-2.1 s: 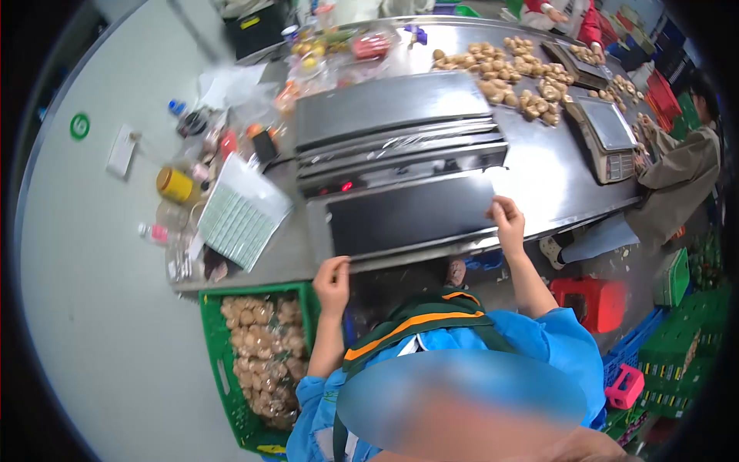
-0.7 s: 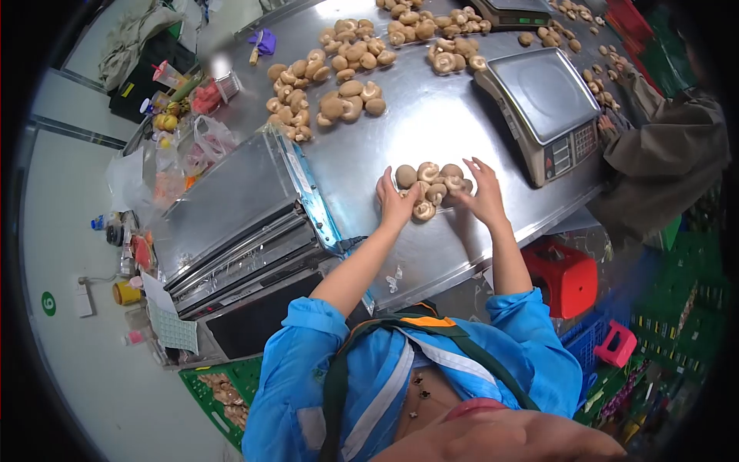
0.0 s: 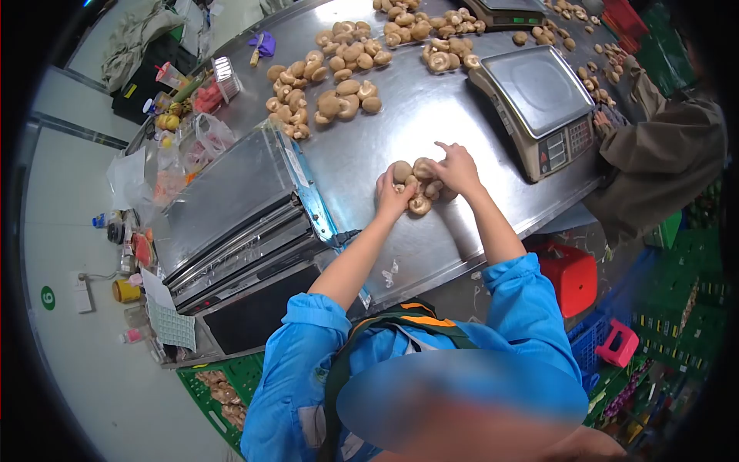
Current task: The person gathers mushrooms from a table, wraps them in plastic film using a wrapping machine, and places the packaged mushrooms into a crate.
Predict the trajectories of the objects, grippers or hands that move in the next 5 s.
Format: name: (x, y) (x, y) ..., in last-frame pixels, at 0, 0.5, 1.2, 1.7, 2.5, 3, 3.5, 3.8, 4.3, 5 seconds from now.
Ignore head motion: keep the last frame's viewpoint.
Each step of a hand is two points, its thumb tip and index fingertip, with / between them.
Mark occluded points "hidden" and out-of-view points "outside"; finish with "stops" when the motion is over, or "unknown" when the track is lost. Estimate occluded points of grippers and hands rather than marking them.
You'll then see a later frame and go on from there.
tray of brown mushrooms: (418, 185) (399, 158) (190, 227) (199, 219) (199, 219) (199, 219) (201, 226) (203, 258) (253, 320) (299, 394)
clear plastic wrapping film: (240, 256) (240, 256) (240, 256) (240, 256) (231, 256) (170, 169) (220, 194) (227, 238) (235, 257) (235, 257)
left hand: (414, 185)/(392, 164) (396, 165)/(373, 140) (169, 239)/(158, 223) (145, 285)/(142, 281) (162, 296)/(166, 290) (109, 225)/(114, 219) (170, 226)/(177, 219) (172, 265)/(184, 262) (210, 329)/(219, 336) (281, 383)/(293, 383)
right hand: (433, 158)/(442, 144) (405, 141)/(427, 117) (171, 244)/(166, 224) (245, 358)/(242, 344) (245, 250)/(230, 247) (158, 150)/(158, 154) (203, 195)/(207, 193) (204, 234)/(220, 235) (279, 308)/(285, 310) (278, 387)/(281, 381)

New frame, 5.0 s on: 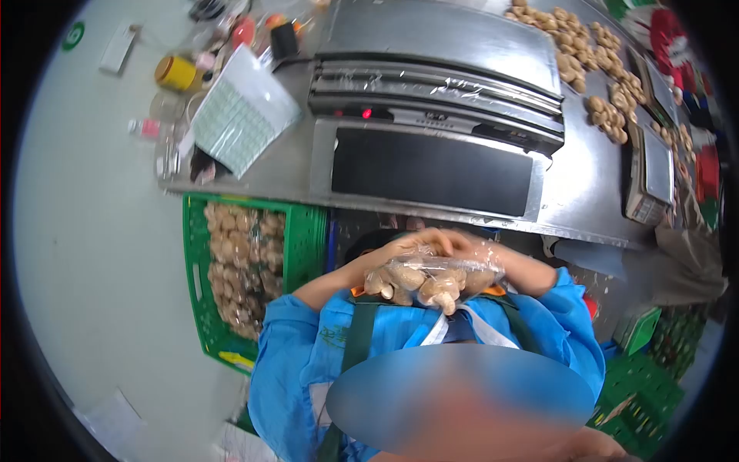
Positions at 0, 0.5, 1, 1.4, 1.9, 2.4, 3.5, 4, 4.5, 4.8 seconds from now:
tray of brown mushrooms: (430, 281) (373, 316) (237, 323) (226, 339) (227, 338) (226, 323) hidden hidden hidden hidden
tray of brown mushrooms: (607, 119) (607, 119) hidden hidden hidden hidden (603, 115) (591, 146) (592, 85) (453, 38)
left hand: (428, 257)/(435, 263) (379, 282)/(412, 277) (232, 326)/(234, 314) (213, 341)/(217, 348) (217, 337)/(218, 346) (211, 322)/(205, 328) (591, 164)/(579, 135) (592, 147)/(581, 115) (603, 84)/(583, 53) (447, 15)/(422, 10)
right hand: (437, 259)/(433, 254) (390, 348)/(345, 284) (246, 342)/(226, 310) (272, 317)/(267, 304) (276, 314)/(270, 302) (300, 298)/(295, 284) (618, 116)/(618, 112) (616, 157)/(617, 152) (614, 93)/(614, 85) (486, 24)/(491, 24)

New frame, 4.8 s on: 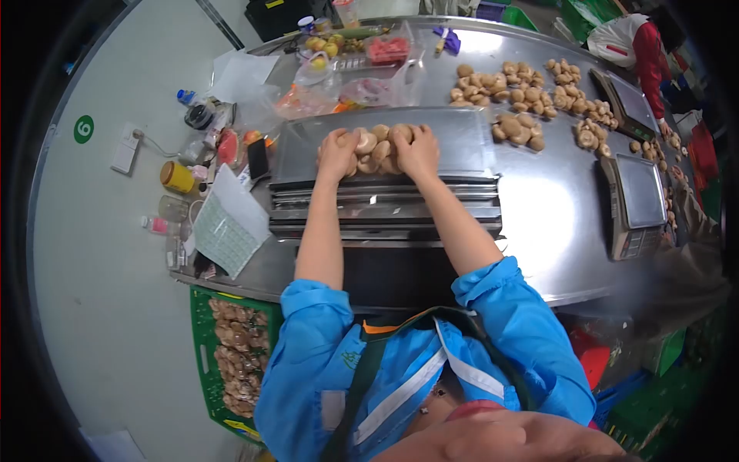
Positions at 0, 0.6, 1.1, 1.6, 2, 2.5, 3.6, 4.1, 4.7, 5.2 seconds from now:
tray of brown mushrooms: (379, 150) (361, 148) (361, 148) (363, 154) (368, 154) (350, 191) (364, 362) (329, 400) (235, 374) (262, 317)
clear plastic wrapping film: (381, 206) (378, 196) (370, 119) (381, 135) (386, 134) (374, 182) (381, 205) stops
left hand: (363, 133)/(348, 129) (277, 202)/(289, 189) (255, 115)/(267, 114) (321, 143)/(330, 135) (335, 137)/(344, 133) (306, 173)/(317, 186) (353, 350)/(362, 341) (329, 385)/(342, 381) (229, 383)/(235, 365) (258, 312)/(260, 316)
right hand: (398, 131)/(411, 125) (447, 195)/(437, 172) (461, 107)/(452, 108) (409, 137)/(406, 130) (411, 136)/(410, 133) (412, 169)/(410, 179) (373, 344)/(376, 342) (337, 378)/(347, 375) (250, 382)/(240, 346) (314, 329)/(322, 311)

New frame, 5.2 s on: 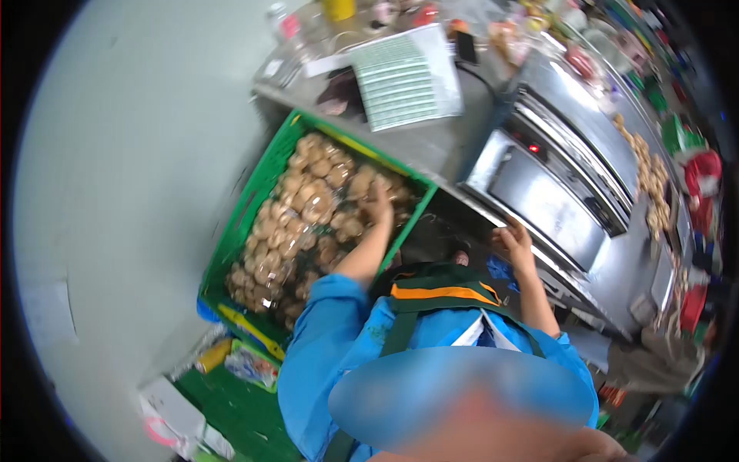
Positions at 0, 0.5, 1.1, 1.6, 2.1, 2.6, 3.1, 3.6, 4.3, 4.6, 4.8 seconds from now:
tray of brown mushrooms: (633, 184) (633, 184) (628, 195) (623, 258) (642, 173) (602, 124) (602, 124) (600, 131) (574, 213) (536, 248) (544, 253)
clear plastic wrapping film: (571, 164) (571, 164) (571, 164) (571, 164) (571, 164) (571, 164) (587, 148) (577, 123) (575, 170) stops
left hand: (378, 183)/(360, 190) (571, 228)/(574, 223) (596, 230)/(597, 229) (628, 254)/(626, 237) (643, 166)/(638, 149) (571, 100)/(578, 93) (588, 96)/(587, 100) (577, 97)/(575, 99) (539, 174)/(531, 187) (511, 227)/(505, 231) (555, 245)/(554, 253)
right hand: (501, 230)/(506, 216) (645, 229)/(645, 225) (635, 193)/(636, 191) (635, 262)/(638, 264) (653, 183)/(658, 179) (624, 158)/(627, 151) (642, 174)/(637, 172) (620, 134)/(613, 132) (594, 232)/(586, 238) (552, 258)/(547, 265) (524, 264)/(519, 257)

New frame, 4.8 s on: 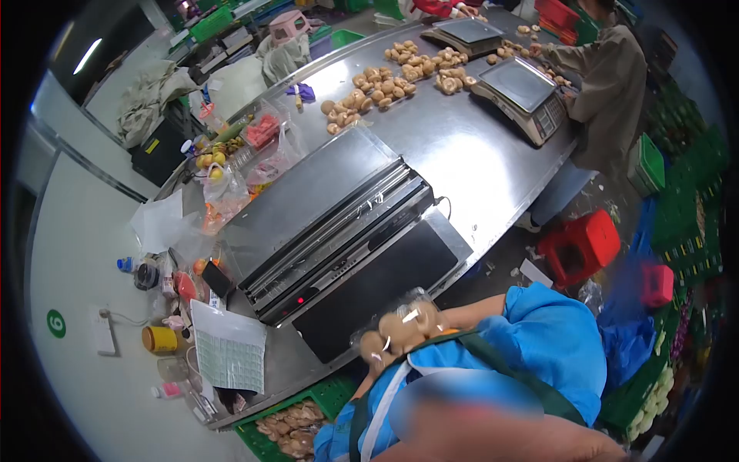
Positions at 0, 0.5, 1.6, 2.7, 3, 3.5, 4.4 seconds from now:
tray of brown mushrooms: (400, 331) (405, 365) (305, 449) hidden hidden hidden hidden
tray of brown mushrooms: (343, 120) (343, 120) (343, 120) (364, 121) (441, 144) (477, 161) (486, 158)
left hand: (388, 333)/(400, 326) (402, 369)/(402, 342) (337, 386)/(322, 384) (405, 257)/(403, 246) (424, 249)/(425, 240) (440, 151)/(429, 143) (481, 145)/(471, 130)
right hand: (411, 336)/(404, 336) (419, 349)/(391, 329) (382, 258)/(378, 247) (370, 141)/(360, 138) (451, 164)/(437, 160) (505, 156)/(511, 145) (499, 164)/(511, 162)

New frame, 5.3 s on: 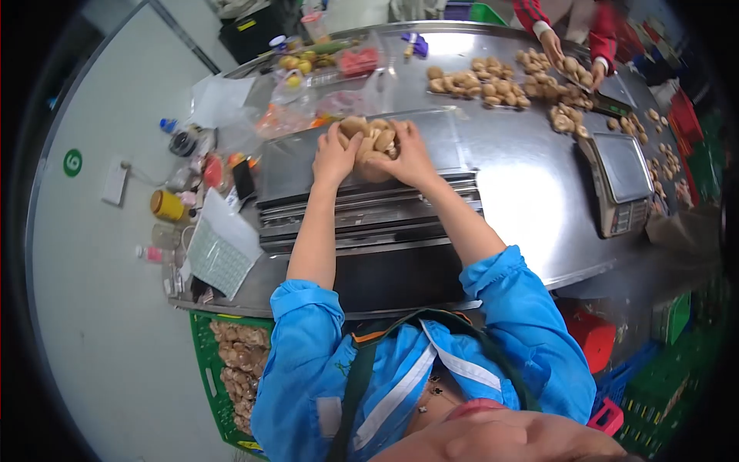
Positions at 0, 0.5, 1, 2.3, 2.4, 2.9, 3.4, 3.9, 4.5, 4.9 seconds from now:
tray of brown mushrooms: (372, 146) (326, 161) (326, 161) (345, 277) (348, 279) (365, 325) (345, 368) (243, 394) (245, 394) hidden
clear plastic wrapping film: (369, 210) (350, 208) (362, 215) stops
left hand: (364, 137)/(341, 123) (264, 214)/(277, 202) (282, 219)/(290, 213) (307, 273)/(315, 274) (304, 281)/(310, 281) (338, 321)/(342, 328) (368, 355)/(385, 349) (233, 397)/(237, 390) (250, 373)/(243, 370) (521, 274)/(509, 241)
right hand: (375, 164)/(396, 122) (417, 193)/(402, 176) (422, 204)/(419, 203) (396, 265)/(395, 271) (401, 276)/(400, 277) (387, 315)/(380, 322) (361, 366)/(346, 334) (264, 386)/(249, 359) (351, 333)/(351, 321) (583, 217)/(587, 213)

